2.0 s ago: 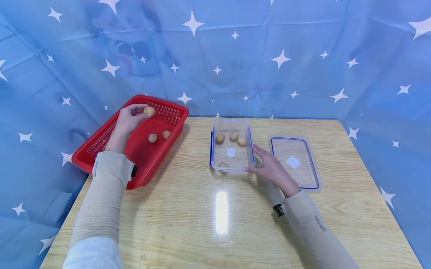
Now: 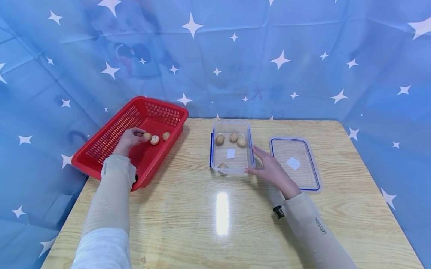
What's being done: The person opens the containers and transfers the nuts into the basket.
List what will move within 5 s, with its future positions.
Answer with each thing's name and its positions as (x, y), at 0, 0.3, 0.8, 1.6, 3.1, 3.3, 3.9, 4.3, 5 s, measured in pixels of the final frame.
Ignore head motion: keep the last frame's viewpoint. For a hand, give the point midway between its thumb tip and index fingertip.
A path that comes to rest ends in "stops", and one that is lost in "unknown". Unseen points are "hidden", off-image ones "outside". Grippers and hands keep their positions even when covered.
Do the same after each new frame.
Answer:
brown walnut: (147, 137) (145, 138) (152, 143) stops
left hand: (151, 135) (149, 137) (157, 142) (157, 134) (168, 103) (173, 99) (199, 103) (209, 110) (229, 126)

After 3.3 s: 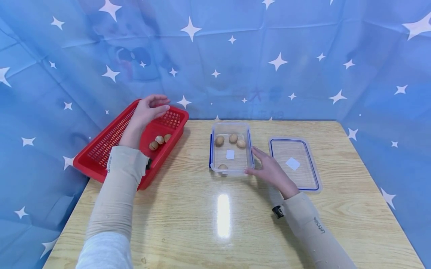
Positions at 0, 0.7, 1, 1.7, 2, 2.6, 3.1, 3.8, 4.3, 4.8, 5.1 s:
light tan walnut: (241, 144) (241, 144) (241, 144) (241, 144) (241, 144) (241, 144) (243, 148) (243, 153) (243, 151) (244, 146) (244, 140)
left hand: (172, 101) (198, 104) (208, 111) (227, 127) (236, 133) (244, 142) (247, 147) (249, 152) (249, 149) (250, 143) (250, 136)

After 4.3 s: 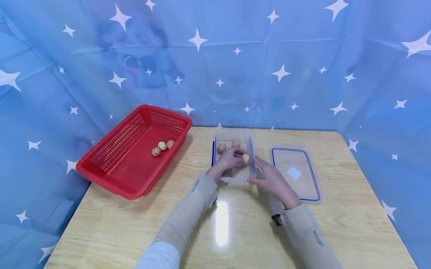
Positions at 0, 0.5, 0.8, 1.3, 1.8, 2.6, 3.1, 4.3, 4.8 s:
light tan walnut: (245, 158) (246, 154) (246, 147) (237, 129) (225, 118) (185, 104) (161, 106) (150, 127) (152, 135)
left hand: (251, 157) (253, 151) (253, 144) (241, 127) (229, 115) (188, 101) (164, 102) (153, 125) (156, 134)

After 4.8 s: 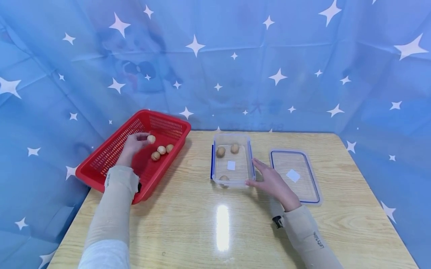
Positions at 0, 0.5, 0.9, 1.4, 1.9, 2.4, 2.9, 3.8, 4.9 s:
light tan walnut: (151, 139) (153, 146) (154, 148) (157, 152) stops
left hand: (155, 138) (159, 144) (160, 147) (161, 151) (159, 149) (156, 143) (158, 134) (172, 117) (192, 120)

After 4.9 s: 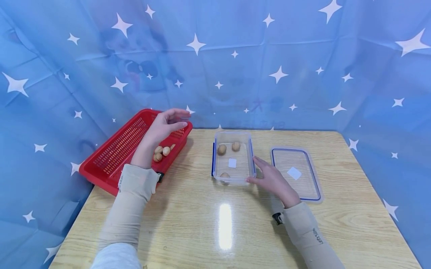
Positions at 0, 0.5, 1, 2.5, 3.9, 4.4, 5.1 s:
tan walnut: (225, 178) (225, 178) (225, 178) hidden hidden (246, 175) (247, 173)
left hand: (193, 118) (204, 126) (213, 135) (241, 161) (254, 174) stops

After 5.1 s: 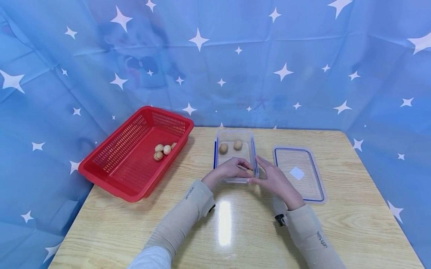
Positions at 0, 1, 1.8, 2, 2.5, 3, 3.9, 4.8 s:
tan walnut: (250, 173) (249, 160) (232, 131) (222, 122) (201, 109) (180, 106) (155, 124) (152, 144)
left hand: (257, 173) (254, 158) (237, 129) (228, 121) (207, 108) (185, 103) (159, 120) (157, 143)

